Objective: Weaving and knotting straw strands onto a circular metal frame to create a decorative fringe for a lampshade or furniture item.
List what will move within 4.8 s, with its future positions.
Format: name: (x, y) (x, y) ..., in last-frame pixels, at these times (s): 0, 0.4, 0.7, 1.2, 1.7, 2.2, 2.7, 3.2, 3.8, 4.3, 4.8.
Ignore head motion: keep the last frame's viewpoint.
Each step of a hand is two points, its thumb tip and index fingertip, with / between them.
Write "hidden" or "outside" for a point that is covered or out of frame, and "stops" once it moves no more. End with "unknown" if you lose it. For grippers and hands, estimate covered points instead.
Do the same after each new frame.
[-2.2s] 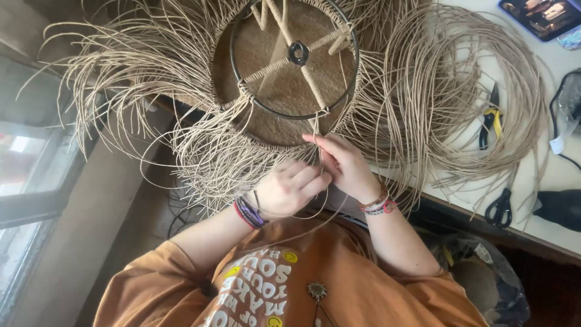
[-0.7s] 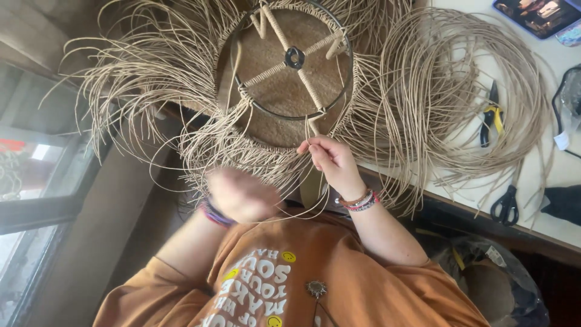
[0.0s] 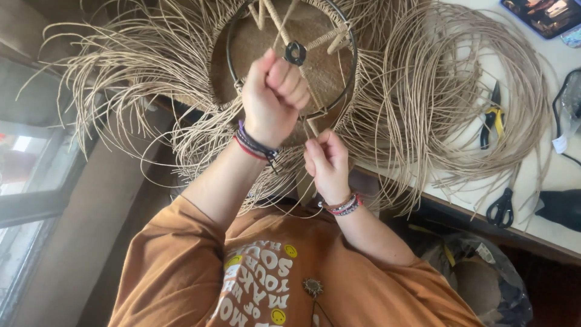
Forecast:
long tan straw strand: (307, 132) (305, 133) (300, 133) (295, 129) (295, 126) (280, 126) (223, 110) (223, 118) hidden hidden hidden
long tan straw strand: hidden hidden hidden hidden hidden hidden hidden hidden hidden (429, 141) (436, 122)
left hand: (271, 51)/(268, 93) (258, 35)/(259, 76) (259, 138)/(277, 163) (290, 134)/(293, 122) (291, 124)/(305, 136) (275, 136)/(280, 126) (189, 115)/(203, 108) (211, 130)/(217, 119) (367, 167)/(374, 161) (381, 162)/(386, 163) (390, 165)/(393, 168)
right hand: (309, 142)/(315, 152) (305, 146)/(314, 157) (305, 142)/(299, 155) (286, 157)/(286, 163) (306, 112)/(287, 107) (282, 124)/(300, 121) (269, 119)/(277, 117) (282, 121)/(256, 99) (384, 156)/(388, 148) (426, 139)/(434, 140) (438, 123)/(440, 124)

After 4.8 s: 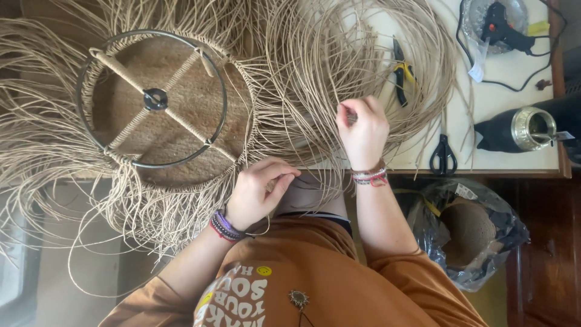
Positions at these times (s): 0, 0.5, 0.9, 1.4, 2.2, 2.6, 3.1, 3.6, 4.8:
long tan straw strand: (340, 107) (314, 152) (323, 160) (320, 166) (328, 133) (327, 133) (356, 169) (346, 181) (259, 191)
left hand: (291, 175)/(297, 175) (282, 127)/(298, 109) (256, 116)/(263, 105) (275, 124)/(286, 129) (304, 68)/(315, 65) (284, 50)/(295, 52) (340, 205)/(343, 209) (296, 183)/(306, 197) (255, 181)/(288, 170)
right hand: (342, 107)/(343, 108) (327, 156)/(325, 150) (378, 151)/(385, 139) (379, 148)/(397, 116) (348, 147)/(354, 163) (391, 167)/(391, 184) (380, 141)/(366, 157) (348, 174)/(319, 170) (270, 194)/(263, 198)

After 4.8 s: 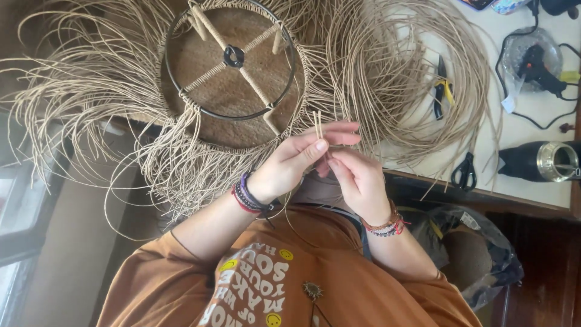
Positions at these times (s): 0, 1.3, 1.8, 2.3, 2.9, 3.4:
long tan straw strand: (324, 153) (301, 179) (267, 141) (274, 141) (323, 162) (239, 100)
left hand: (331, 139)/(358, 137) (301, 178)/(293, 132) (143, 140)/(170, 145) (147, 119)/(166, 128) (161, 208)/(190, 184) (234, 129)/(222, 80)
right hand: (331, 159)/(321, 163) (299, 166)/(304, 171) (369, 150)/(358, 159) (364, 160)/(363, 169) (364, 145)/(347, 146) (248, 99)/(247, 98)

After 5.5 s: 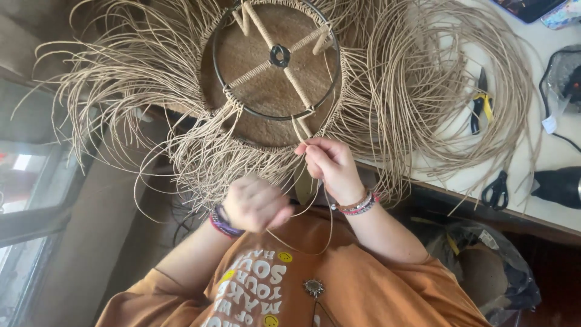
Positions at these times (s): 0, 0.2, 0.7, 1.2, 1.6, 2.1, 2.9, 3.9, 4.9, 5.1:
long tan straw strand: (302, 145) (292, 142) (284, 128) (283, 129) (271, 133) (256, 135) (214, 125) hidden hidden hidden
left hand: (286, 207)/(279, 194) (264, 155)/(279, 139) (217, 27)/(225, 73) (213, 37)/(232, 81) (235, 155)/(245, 186) (255, 158)/(243, 182) (171, 158)/(152, 162) (334, 150)/(334, 138) (352, 110)/(336, 82) (351, 112)/(334, 74)
right hand: (307, 143)/(296, 146) (298, 146)/(287, 145) (290, 145)/(290, 150) (290, 149)/(287, 156) (280, 181)/(278, 178) (265, 125)/(279, 118) (262, 117)/(275, 116) (347, 149)/(340, 137) (399, 156)/(403, 131) (411, 131)/(408, 128)

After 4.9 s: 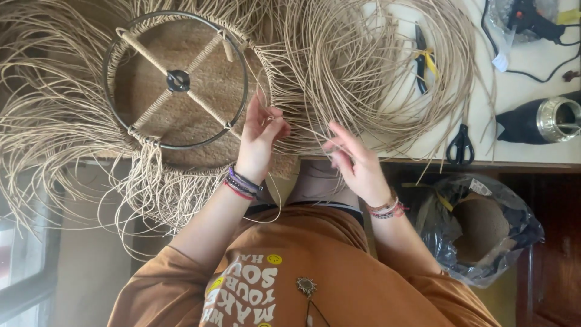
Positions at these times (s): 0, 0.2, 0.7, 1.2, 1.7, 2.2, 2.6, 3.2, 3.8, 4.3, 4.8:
long tan straw strand: hidden (344, 119) (336, 92) (322, 145) (328, 174) (321, 138) (317, 130) (329, 126) (319, 177) (277, 169) (272, 185)
left hand: (279, 118)/(258, 92) (281, 118)/(252, 85) (283, 131)/(285, 116) (266, 102)/(275, 91) (266, 131)/(277, 145) (319, 168)/(319, 181) (307, 103)/(333, 103) (326, 135)/(331, 147) (271, 87)/(286, 95) (251, 150)/(266, 140) (256, 172)/(273, 163)
right hand: (338, 151)/(333, 126) (346, 122)/(342, 120) (335, 93)/(339, 98) (362, 151)/(360, 146) (392, 157)/(392, 146) (355, 91)/(345, 100) (325, 135)/(327, 154) (353, 79)/(342, 91) (373, 209)/(378, 225) (305, 186)/(294, 187) (284, 196)/(280, 208)

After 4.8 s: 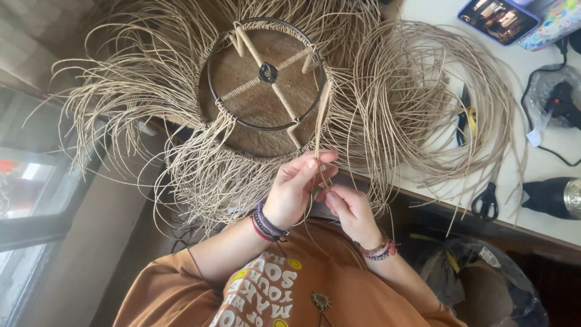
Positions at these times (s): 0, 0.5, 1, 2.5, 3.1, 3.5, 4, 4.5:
long tan straw strand: (322, 177) (304, 150) (278, 145) (273, 126) (295, 147) (303, 142) (287, 144) (276, 146)
left hand: (316, 160)/(331, 157) (238, 97)/(250, 96) (158, 61)/(155, 53) (255, 134)/(255, 122) (304, 186)/(310, 182) (308, 119)/(310, 112) (279, 179)/(284, 163) (258, 179)/(254, 180)
right hand: (329, 190)/(320, 202) (374, 193)/(360, 191) (370, 208)/(363, 215) (280, 125)/(284, 114) (301, 163)/(294, 159) (307, 150)/(303, 145) (305, 155)/(296, 158) (306, 149)/(299, 151)

